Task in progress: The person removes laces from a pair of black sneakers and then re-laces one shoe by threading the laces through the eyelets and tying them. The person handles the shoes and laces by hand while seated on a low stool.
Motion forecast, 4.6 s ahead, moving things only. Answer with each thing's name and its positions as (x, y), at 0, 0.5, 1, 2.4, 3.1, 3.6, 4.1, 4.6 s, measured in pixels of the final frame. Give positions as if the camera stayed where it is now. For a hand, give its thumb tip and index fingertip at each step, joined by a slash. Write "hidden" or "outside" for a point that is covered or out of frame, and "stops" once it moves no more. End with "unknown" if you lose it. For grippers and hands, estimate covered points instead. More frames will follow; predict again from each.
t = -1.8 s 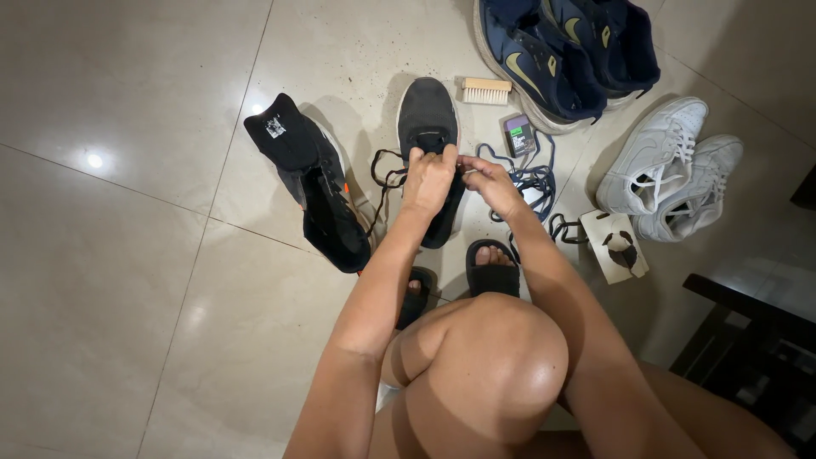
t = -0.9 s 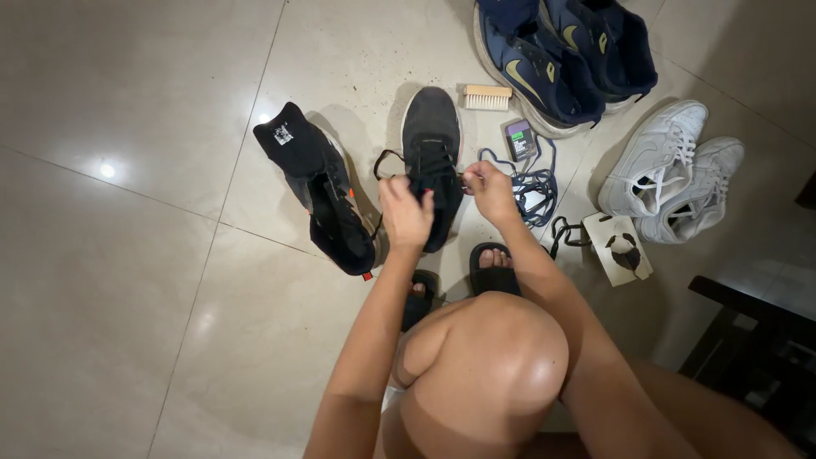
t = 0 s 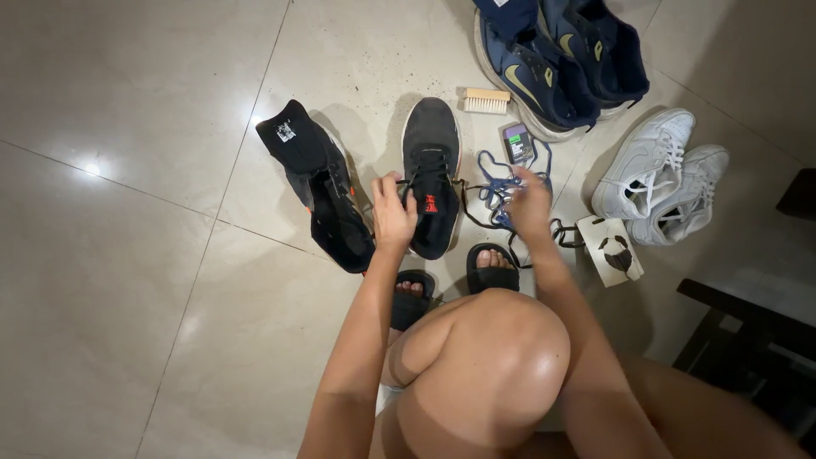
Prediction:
black shoelace: (459, 186) (441, 177) (448, 175) (443, 166) (444, 173) (452, 172) (446, 185) (447, 181)
left hand: (409, 192)/(397, 175) (404, 194)/(393, 175) (433, 179)/(435, 178) (421, 195)/(400, 184) (405, 186)/(396, 186) (405, 192)/(389, 187) (428, 218)/(417, 215) (431, 207)/(431, 207)
right hand: (512, 190)/(518, 173) (460, 186)/(463, 182) (455, 178)/(457, 178) (463, 176)/(461, 164) (467, 184)/(468, 180) (532, 184)/(531, 182) (515, 202)/(506, 203) (464, 174)/(467, 156)

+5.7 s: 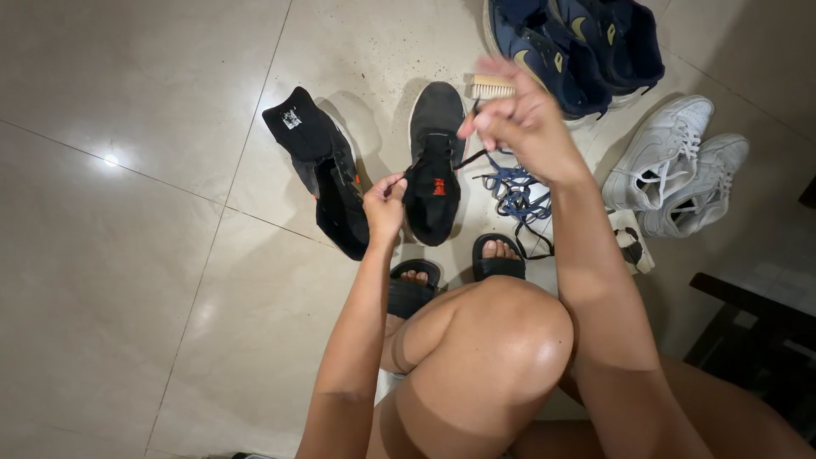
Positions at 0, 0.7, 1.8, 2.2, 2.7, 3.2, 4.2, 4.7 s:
black shoelace: (459, 163) (423, 166) (419, 171) (420, 174) (421, 176) (419, 174) (420, 175) (410, 180)
left hand: (403, 180)/(403, 174) (408, 180)/(410, 175) (410, 185)/(412, 179) (405, 182)/(408, 182) (413, 188)/(413, 181) (410, 186)/(409, 184) (409, 184)/(415, 179) (374, 176)/(377, 180)
right hand: (477, 124)/(471, 100) (426, 170)/(433, 168) (420, 182)/(425, 182) (422, 182)/(426, 182) (427, 184)/(432, 181) (430, 183)/(435, 180) (425, 184)/(429, 182) (445, 190)/(478, 150)

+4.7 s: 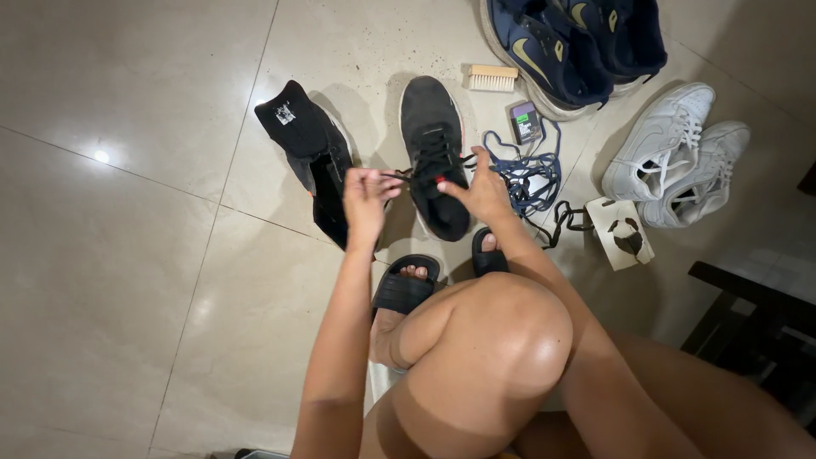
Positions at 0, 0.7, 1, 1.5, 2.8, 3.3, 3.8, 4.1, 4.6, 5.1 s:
black shoelace: (408, 175) (388, 188) (418, 164) (423, 154) (382, 175) (383, 178) (427, 172) (440, 160) (407, 175) (407, 176)
left hand: (371, 172)/(374, 175) (329, 235)/(325, 228) (411, 178)/(407, 164) (416, 158)/(406, 141) (323, 181)/(324, 178) (299, 186)/(283, 187) (413, 171)/(418, 170) (444, 174)/(446, 167) (450, 169)/(452, 170) (453, 174)/(455, 174)
right hand: (445, 185)/(478, 142) (455, 176)/(468, 149) (456, 181)/(469, 156) (443, 185)/(442, 195) (466, 183)/(471, 178) (464, 185)/(470, 173) (470, 176)/(471, 169) stops

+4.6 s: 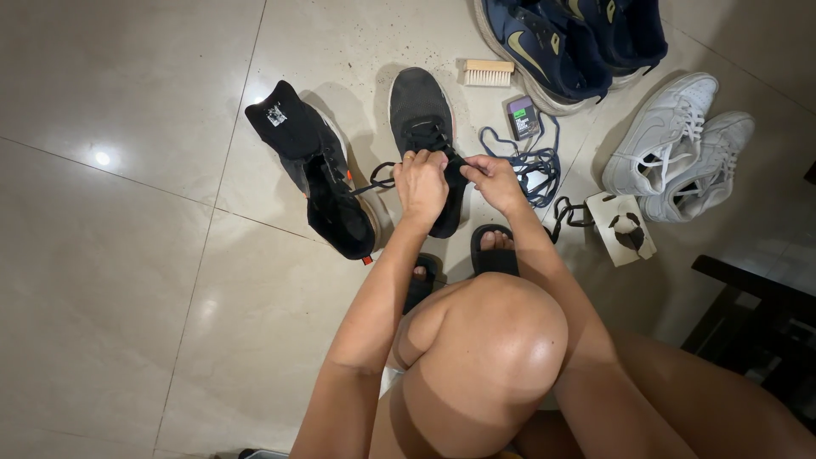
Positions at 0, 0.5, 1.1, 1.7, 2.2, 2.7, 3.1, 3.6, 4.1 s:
black shoelace: (398, 171) (398, 172) (426, 160) (434, 160) (442, 155) (446, 162) (440, 157) (454, 159) (460, 162)
left hand: (440, 164)/(443, 165) (444, 168)/(446, 169) (417, 203)/(398, 199) (404, 199)/(393, 198) (431, 169)/(440, 162) (442, 166)/(440, 163) (426, 195)/(428, 174) (419, 192)/(424, 183) (464, 182)/(447, 172)
right hand: (462, 171)/(461, 163) (462, 172)/(461, 165) (483, 157)/(478, 155) (528, 179)/(530, 177) (458, 172)/(453, 154) (456, 163)/(455, 169) (453, 163)/(461, 169) (489, 159)/(484, 167) (525, 146)/(511, 153)

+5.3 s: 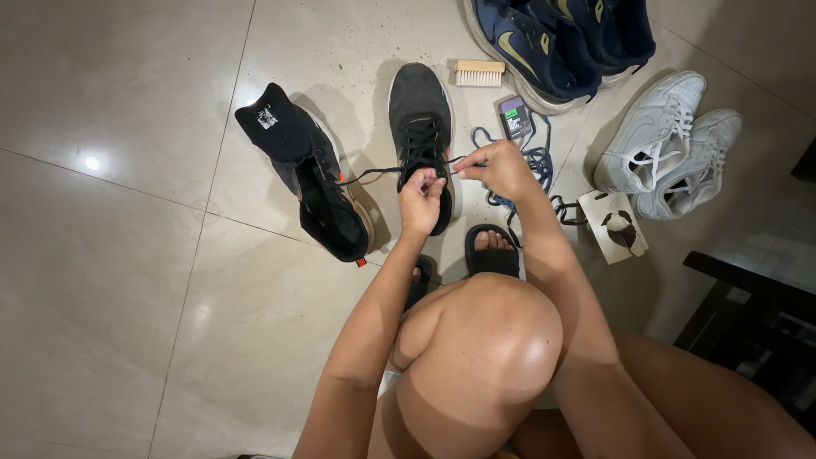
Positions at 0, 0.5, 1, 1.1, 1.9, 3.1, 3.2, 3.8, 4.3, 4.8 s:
black shoelace: (440, 161) (436, 162) (422, 160) (424, 159) (400, 168) (393, 177) (394, 177) (405, 172) (409, 171) (404, 177)
left hand: (442, 180)/(437, 175) (442, 181)/(436, 174) (434, 180)/(435, 176) (431, 183)/(433, 180) (378, 176)/(378, 153) (370, 196)/(371, 198) (381, 196)/(385, 190) (397, 186)/(398, 184) (403, 195)/(399, 185) (409, 198)/(389, 187)
right hand: (461, 175)/(459, 165) (456, 173)/(446, 160) (453, 195)/(479, 145) (451, 201)/(482, 153) (444, 174)/(448, 156) (411, 191)/(414, 186) (411, 191)/(413, 186) (412, 192)/(414, 188) (415, 193)/(413, 185) (428, 197)/(430, 193)

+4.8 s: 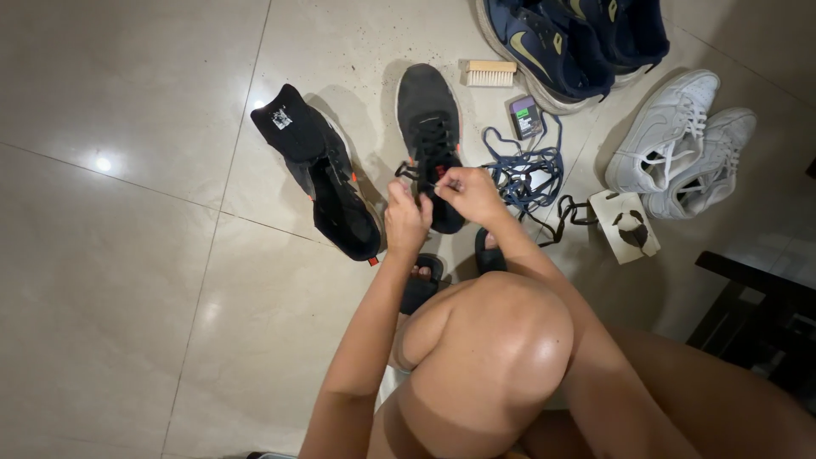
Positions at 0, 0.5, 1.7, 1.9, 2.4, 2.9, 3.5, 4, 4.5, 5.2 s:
black sneaker with red tongue logo: (430, 145) (437, 134) outside outside (739, 139) (709, 175) (728, 192) stops
unlaced black sneaker with white tongue label: (319, 175) (319, 175) (319, 175) (319, 175) (319, 175) (319, 175) (319, 175) (319, 175) (341, 165) (405, 178)
black shoelace: (418, 171) (450, 196) outside outside (749, 136) (725, 171) (744, 189) stops
white sneaker: (663, 130) (663, 130) (663, 130) (663, 130) (663, 130) (663, 130) (661, 101) (700, 35) (680, 52) (680, 52)
white sneaker: (705, 166) (705, 166) (705, 166) (705, 166) (705, 166) (705, 166) (726, 133) (756, 72) (723, 96) (723, 96)
left hand: (423, 192)/(404, 181) (418, 184)/(403, 174) (670, 71)/(674, 24) (710, 104)/(732, 66) (637, 198)/(643, 148) (673, 206)/(675, 167) (768, 214)/(770, 169) (736, 232)/(725, 193) (346, 214)/(311, 210) (356, 243)/(350, 206)
right hand: (443, 192)/(444, 188) (519, 261)/(526, 262) (722, 102)/(735, 66) (740, 130)/(745, 125) (791, 231)/(786, 221) (774, 217)/(780, 212) (684, 144)/(690, 153) (738, 90)/(749, 95) (578, 248)/(584, 231) (437, 250)/(447, 189)

